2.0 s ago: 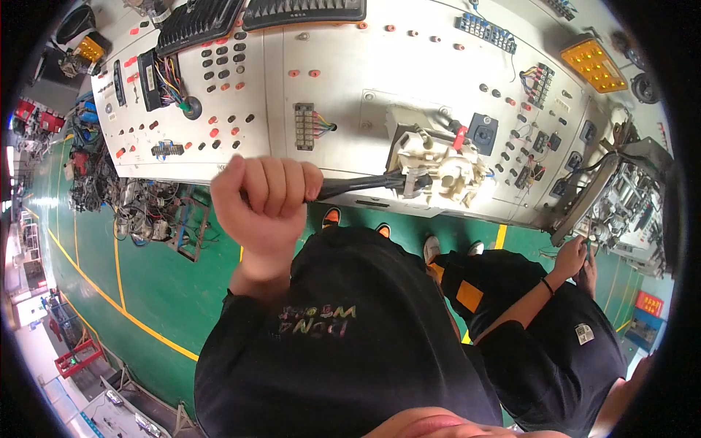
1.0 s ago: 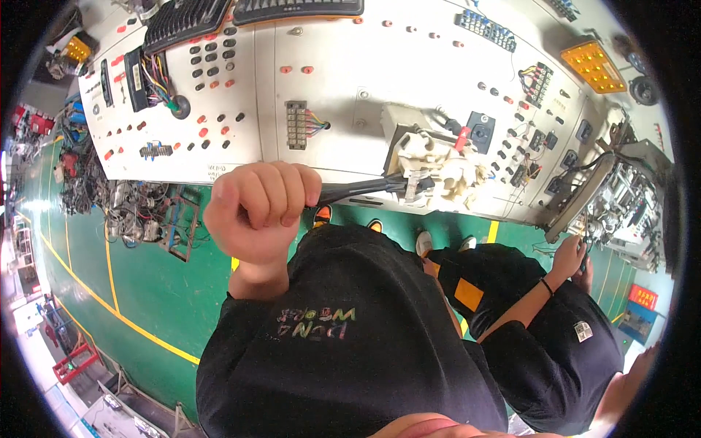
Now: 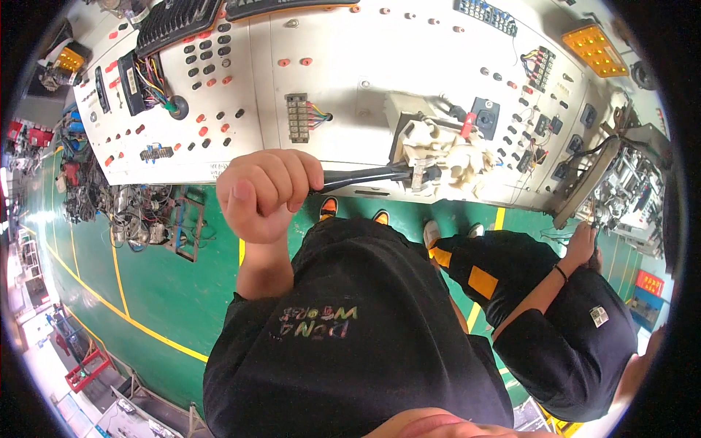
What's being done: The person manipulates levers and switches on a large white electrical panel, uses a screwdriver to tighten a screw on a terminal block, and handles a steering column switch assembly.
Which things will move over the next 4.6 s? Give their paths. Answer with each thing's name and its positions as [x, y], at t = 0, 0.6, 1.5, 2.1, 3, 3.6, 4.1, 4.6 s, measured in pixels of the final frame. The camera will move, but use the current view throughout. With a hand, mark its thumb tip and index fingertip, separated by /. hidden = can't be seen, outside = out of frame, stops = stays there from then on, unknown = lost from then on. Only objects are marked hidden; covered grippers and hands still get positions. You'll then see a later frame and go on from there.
black steering column switch lever: [331, 181] [330, 148] [328, 158] [334, 171] [319, 181] [298, 146] [308, 171] [306, 168]
red-handled screwdriver: hidden hidden hidden hidden hidden hidden [460, 199] [474, 183]
left hand: [235, 173]/[262, 209] [250, 107]/[267, 149] [249, 110]/[263, 159] [251, 132]/[265, 172] [222, 169]/[244, 200] [228, 87]/[238, 137] [223, 145]/[242, 184] [226, 138]/[241, 178]
right hand: [592, 232]/[591, 229] [588, 233]/[587, 236] [572, 250]/[569, 241] [565, 273]/[561, 265] [412, 256]/[413, 259] [417, 249]/[416, 258] [449, 191]/[455, 178] [452, 156]/[484, 127]

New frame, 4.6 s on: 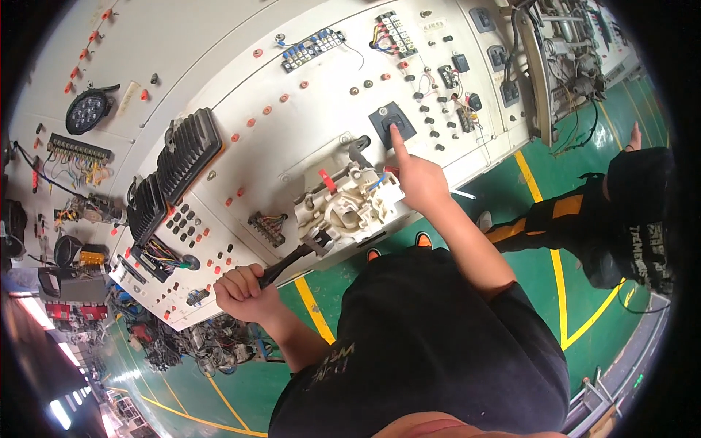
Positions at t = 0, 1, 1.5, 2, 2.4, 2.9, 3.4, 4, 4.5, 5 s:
red-handled screwdriver: [427, 183] [454, 181] [457, 201] [451, 196] [446, 205] stops
right hand: [393, 176]/[399, 130] [396, 177]/[400, 128] [395, 188]/[413, 134] [382, 173]/[401, 122] stops

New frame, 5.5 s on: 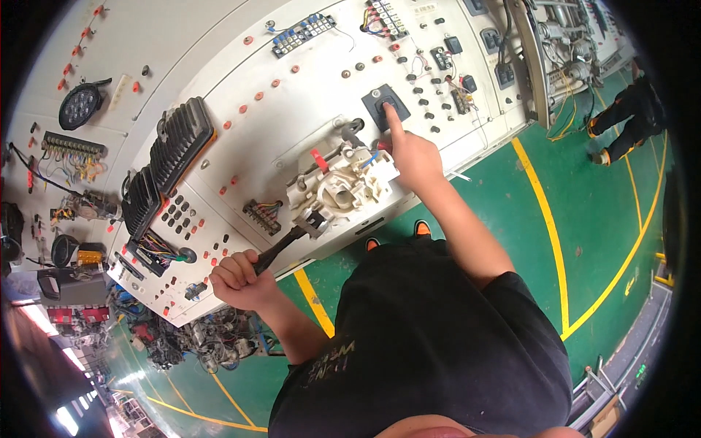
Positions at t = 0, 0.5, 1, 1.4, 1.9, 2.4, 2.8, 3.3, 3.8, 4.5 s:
red-handled screwdriver: [422, 160] [423, 157] [427, 152] [420, 152] [520, 156] [544, 130] [527, 135] [521, 138] [509, 141] [508, 138]
left hand: [210, 273]/[234, 287] [206, 269]/[227, 280] [357, 243]/[351, 251] [395, 197]/[389, 197] [389, 133]/[380, 121] [386, 119]/[379, 113] [387, 116]/[378, 106] [389, 115]/[375, 100] [391, 115]/[376, 109] [384, 119]/[373, 116]
right hand: [385, 152]/[393, 107] [386, 151]/[387, 106] [394, 150]/[387, 108] [404, 159]/[404, 113] [505, 162]/[515, 158] [530, 136]/[537, 132] [512, 143]/[521, 137] [504, 146]/[512, 142] [494, 151]/[503, 144] [497, 145]/[504, 140]

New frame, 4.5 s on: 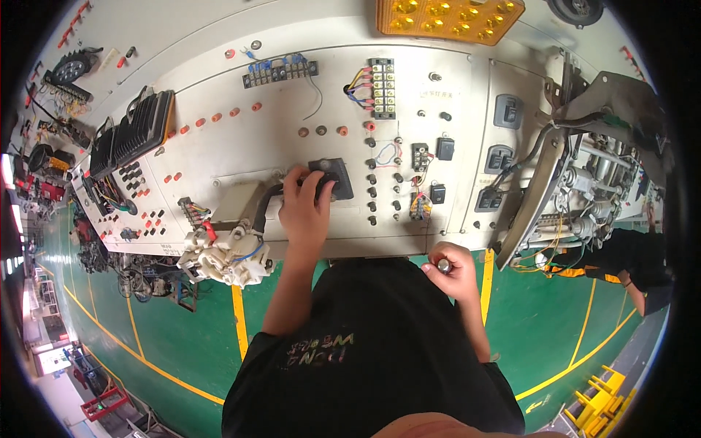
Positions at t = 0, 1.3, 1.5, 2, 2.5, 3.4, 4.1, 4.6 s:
red-handled screwdriver: [444, 266] [454, 275] [460, 272] [483, 276] [475, 278] [375, 296] [341, 216] [327, 229]
left hand: [330, 186]/[320, 178] [324, 185]/[323, 179] [326, 184]/[323, 177] [321, 187]/[318, 179] [324, 186]/[322, 177] [322, 288]/[327, 285] [277, 337]/[280, 339] [204, 306]/[204, 308]
right hand: [427, 266]/[437, 265] [445, 283]/[454, 276] [450, 281]/[458, 272] [473, 287]/[478, 275] [465, 287]/[468, 277] [363, 297]/[377, 265] [337, 221]/[343, 173] [318, 234]/[346, 182]

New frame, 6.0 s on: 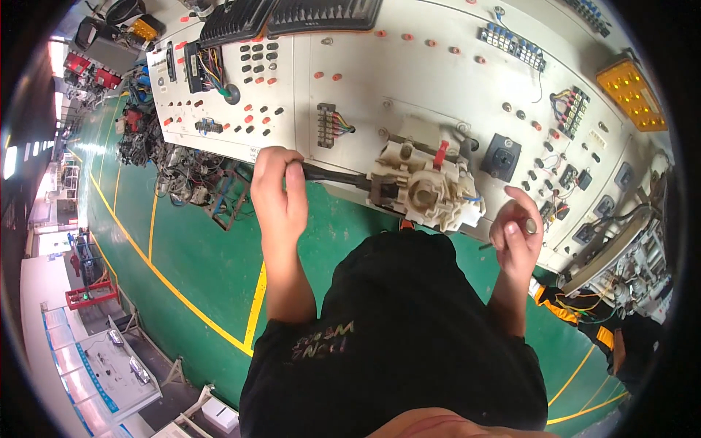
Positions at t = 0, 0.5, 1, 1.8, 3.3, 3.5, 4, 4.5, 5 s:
red-handled screwdriver: [522, 229] [500, 216] hidden hidden [315, 206] [323, 198] [312, 191] [304, 187] [312, 190]
left hand: [301, 162]/[299, 155] [297, 145]/[297, 154] [259, 408]/[300, 412] [174, 365]/[243, 387] [213, 181]/[220, 182] [190, 143]/[200, 139] [185, 139]/[196, 140] [186, 141]/[192, 146] [186, 141]/[188, 145]
right hand: [504, 224]/[506, 188] [473, 213]/[480, 196] [494, 205]/[500, 188] [521, 202]/[522, 186] [310, 223]/[321, 212] [317, 215]/[330, 205] [306, 206]/[317, 198] [301, 203]/[307, 195] [310, 205]/[314, 197]

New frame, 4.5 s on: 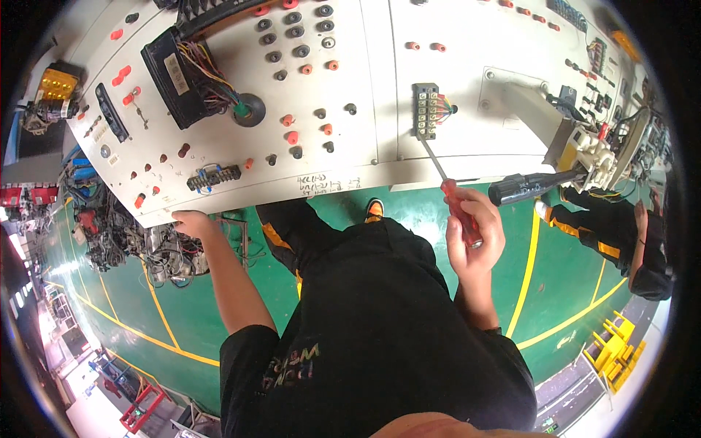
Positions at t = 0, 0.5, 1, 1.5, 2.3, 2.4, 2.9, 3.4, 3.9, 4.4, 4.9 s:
red-handled screwdriver: [453, 197] [461, 196] [460, 195] [460, 192] [464, 180] [464, 181] [466, 182] [468, 177] [471, 179] [467, 178] [463, 175]
right hand: [458, 217]/[467, 204] [466, 214]/[475, 204] [464, 215]/[475, 203] [460, 210]/[476, 199] [467, 206]/[487, 191] [469, 204]/[489, 195] [464, 200]/[489, 198] [473, 197]/[495, 189] [478, 198]/[498, 191] [472, 198]/[495, 189] [462, 193]/[486, 190]

